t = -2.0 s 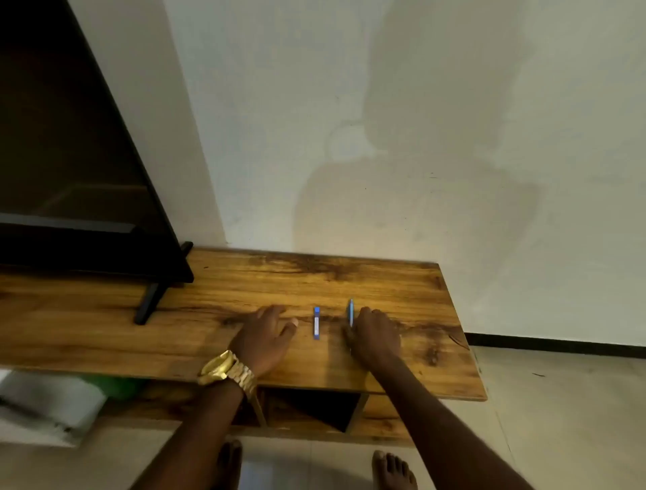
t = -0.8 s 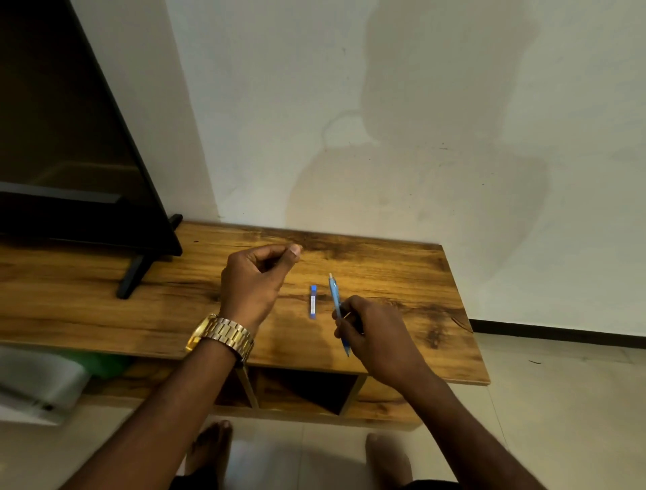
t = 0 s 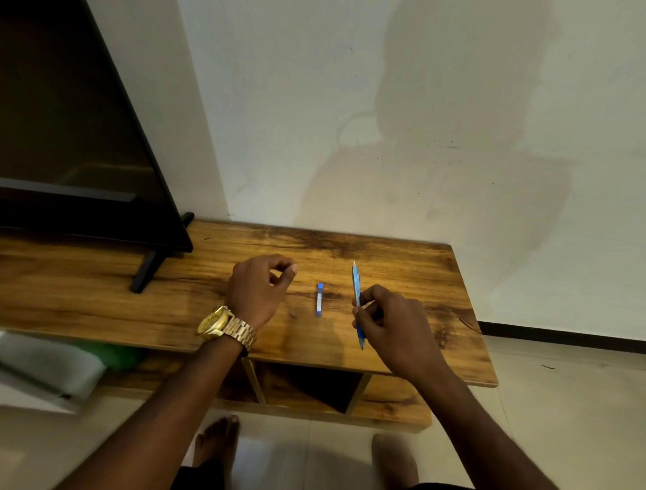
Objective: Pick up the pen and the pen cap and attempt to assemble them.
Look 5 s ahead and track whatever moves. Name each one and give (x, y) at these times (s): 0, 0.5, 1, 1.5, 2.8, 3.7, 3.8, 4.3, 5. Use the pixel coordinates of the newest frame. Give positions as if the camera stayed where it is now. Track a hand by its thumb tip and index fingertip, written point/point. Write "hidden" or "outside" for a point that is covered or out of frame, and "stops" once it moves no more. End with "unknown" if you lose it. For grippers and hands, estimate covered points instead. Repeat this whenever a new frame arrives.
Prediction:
blue mechanical pencil: (358, 305) (331, 316) (327, 302) (360, 307) hidden (356, 327) stops
translucent purple lead case: (319, 302) (319, 302) (319, 302) (319, 302) (316, 294) (336, 304) (340, 304) (347, 296) (360, 296)
small blue lead case cap: (320, 286) (320, 286) (320, 286) (320, 286) (317, 287) (330, 291) (336, 291) (339, 280) hidden
tiny white pencil eraser: (354, 263) (320, 276) (306, 267) hidden (268, 307) hidden hidden hidden hidden
left hand: (296, 267)/(294, 267) (315, 275)/(319, 270) (301, 258)/(301, 256) (281, 301)/(271, 303) (266, 288)/(256, 292) (329, 286)/(328, 284) (333, 285)/(333, 284) (336, 271)/(335, 274) (311, 299)/(300, 297)
right hand: (356, 307)/(356, 299) (332, 317)/(328, 308) (332, 305)/(327, 295) (357, 307)/(360, 303) (313, 307)/(311, 292) (343, 316)/(340, 303) (347, 317)/(344, 303) (355, 309)/(350, 299) (366, 309)/(364, 299)

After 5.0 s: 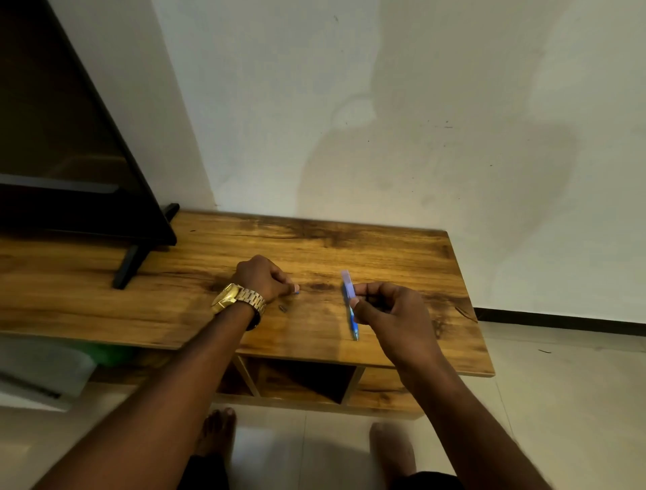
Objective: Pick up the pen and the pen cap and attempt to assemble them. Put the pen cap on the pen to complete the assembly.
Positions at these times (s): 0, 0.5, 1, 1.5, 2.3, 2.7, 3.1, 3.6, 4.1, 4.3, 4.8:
translucent purple lead case: (348, 286) (318, 276) (283, 281) (301, 268) (335, 244) (367, 279) (361, 294) (355, 294) (348, 294) (345, 294) hidden
thin pencil lead: hidden hidden hidden hidden (286, 289) (271, 281) (272, 280) hidden hidden hidden (313, 266)
left hand: (300, 290)/(289, 287) (221, 247)/(295, 248) (207, 251)/(295, 234) (221, 252)/(307, 242) (224, 251)/(310, 244) (204, 247)/(289, 237) (205, 245)/(290, 238) (232, 245)/(316, 257) (250, 249)/(324, 267) (260, 241)/(316, 258) (309, 272)/(308, 274)
right hand: (355, 300)/(353, 289) (333, 289)/(326, 276) (299, 276)/(297, 267) (316, 257)/(315, 249) (358, 235)/(360, 229) (369, 285)/(373, 282) (365, 304)/(366, 298) (303, 287)/(299, 274) (303, 301)/(304, 289) (320, 270)/(321, 267) (315, 276)/(324, 262)

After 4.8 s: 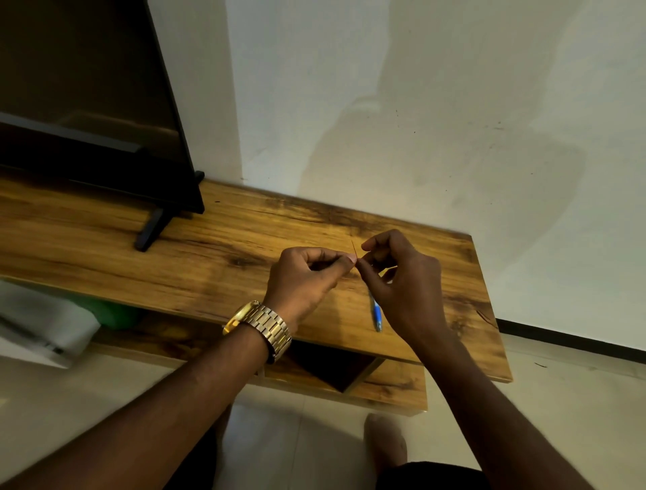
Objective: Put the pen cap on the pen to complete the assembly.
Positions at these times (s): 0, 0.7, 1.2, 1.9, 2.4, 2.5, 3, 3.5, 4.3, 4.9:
blue mechanical pencil: (376, 305) (376, 305) (316, 281) (339, 293) (389, 307) (384, 306) (356, 306) (370, 310) (478, 313) hidden
thin pencil lead: (355, 252) (340, 231) (347, 236) (356, 243) (363, 249) (363, 249) (360, 250) hidden hidden hidden
left hand: (351, 257)/(348, 259) (331, 227)/(328, 229) (312, 220)/(314, 223) (344, 233)/(347, 236) (352, 238)/(355, 238) (351, 239)/(354, 240) (346, 239)/(350, 238) (355, 249)/(356, 248) (323, 253)/(323, 244) (329, 273)/(328, 268)
right hand: (357, 262)/(367, 249) (378, 276)/(383, 261) (367, 283)/(367, 271) (375, 288)/(371, 272) (383, 290)/(379, 275) (382, 290)/(378, 275) (381, 289)/(376, 275) (381, 295)/(377, 278) (388, 279)/(382, 268) (430, 271)/(427, 263)

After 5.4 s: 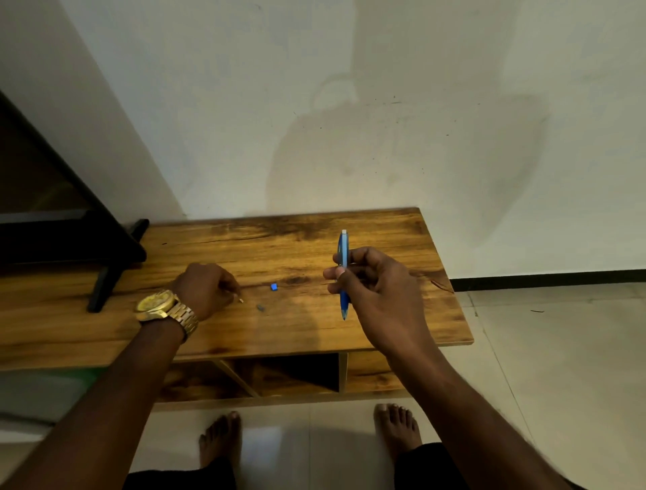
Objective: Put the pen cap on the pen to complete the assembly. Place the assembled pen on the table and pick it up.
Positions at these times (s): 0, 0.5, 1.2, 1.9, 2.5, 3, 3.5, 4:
blue mechanical pencil: (344, 274) (318, 278) (280, 292) (284, 284) (292, 285) (305, 263) (331, 256) (302, 271)
tiny white pencil eraser: (241, 300) (241, 300) hidden hidden hidden (289, 234) (315, 222) (281, 244)
left hand: (232, 296)/(237, 291) (240, 296)/(239, 294) (240, 253)/(246, 245) (250, 260)/(257, 253) (261, 266)/(266, 257) (246, 292)/(251, 282) (264, 299)/(267, 291) (261, 258)/(264, 249)
right hand: (340, 263)/(338, 257) (313, 267)/(311, 263) (275, 287)/(272, 283) (283, 283)/(278, 273) (292, 283)/(285, 277) (309, 262)/(299, 260) (332, 253)/(323, 250) (302, 270)/(294, 268)

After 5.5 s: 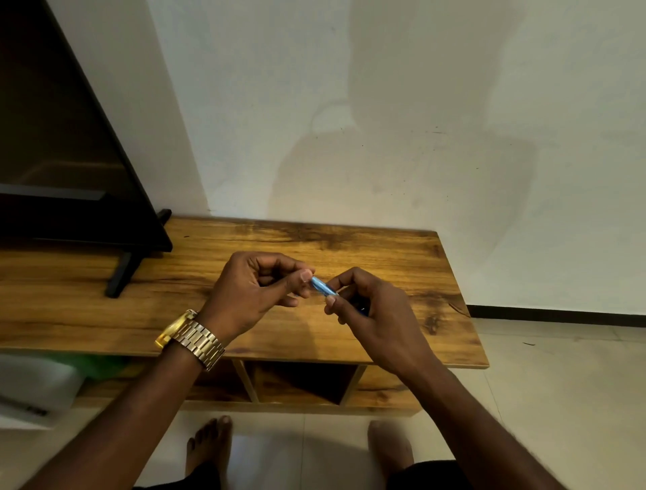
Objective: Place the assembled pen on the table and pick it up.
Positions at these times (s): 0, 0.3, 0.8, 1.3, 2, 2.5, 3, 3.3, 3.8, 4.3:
translucent purple lead case: hidden hidden hidden hidden (361, 296) (354, 285) (319, 263) stops
small gray-blue pencil cap: (310, 278) (313, 271) (314, 258) (325, 271) stops
left hand: (306, 278)/(310, 270) (308, 269)/(312, 261) (281, 269)/(282, 265) (292, 301)/(290, 283) (288, 299)/(290, 295) (298, 259)/(295, 251) (299, 255)/(299, 247) (300, 259)/(301, 251) (303, 265)/(303, 256) (306, 261)/(307, 255)
right hand: (332, 298)/(330, 290) (331, 304)/(326, 289) (327, 295)/(327, 296) (325, 300)/(331, 298) (362, 295)/(372, 301) (353, 284)/(365, 293) (331, 267)/(333, 262) (330, 267)/(332, 263) (333, 272)/(335, 271) (330, 271)/(333, 272)

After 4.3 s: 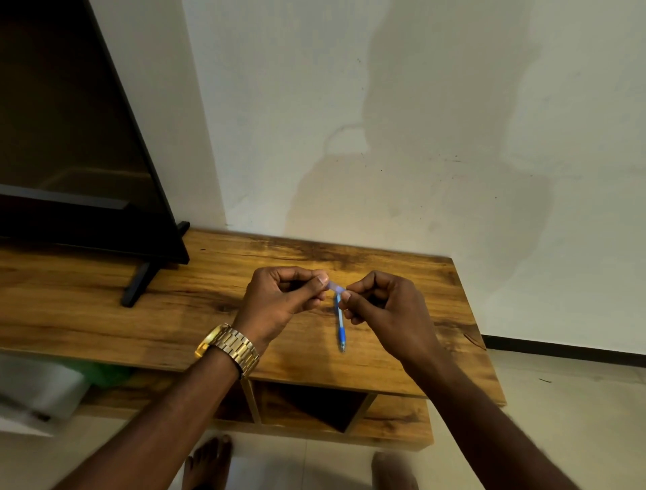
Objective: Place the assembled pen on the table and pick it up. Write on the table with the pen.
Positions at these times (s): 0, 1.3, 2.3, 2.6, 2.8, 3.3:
blue mechanical pencil: (340, 322) (340, 322) (310, 305) (257, 295) (245, 280) (246, 283)
translucent purple lead case: (337, 289) (301, 327) (295, 329) stops
small gray-blue pencil cap: (338, 294) (338, 294) (292, 264) (221, 260) (200, 255) (203, 256)
left hand: (323, 284)/(324, 277) (300, 317)/(302, 311) (283, 250)/(325, 276) (212, 255)/(246, 295) (190, 247)/(235, 285) (199, 246)/(231, 288)
right hand: (346, 296)/(349, 296) (372, 294)/(374, 297) (306, 318)/(315, 312) (310, 328)/(319, 321) (343, 318)/(359, 297) (324, 338)/(335, 298)

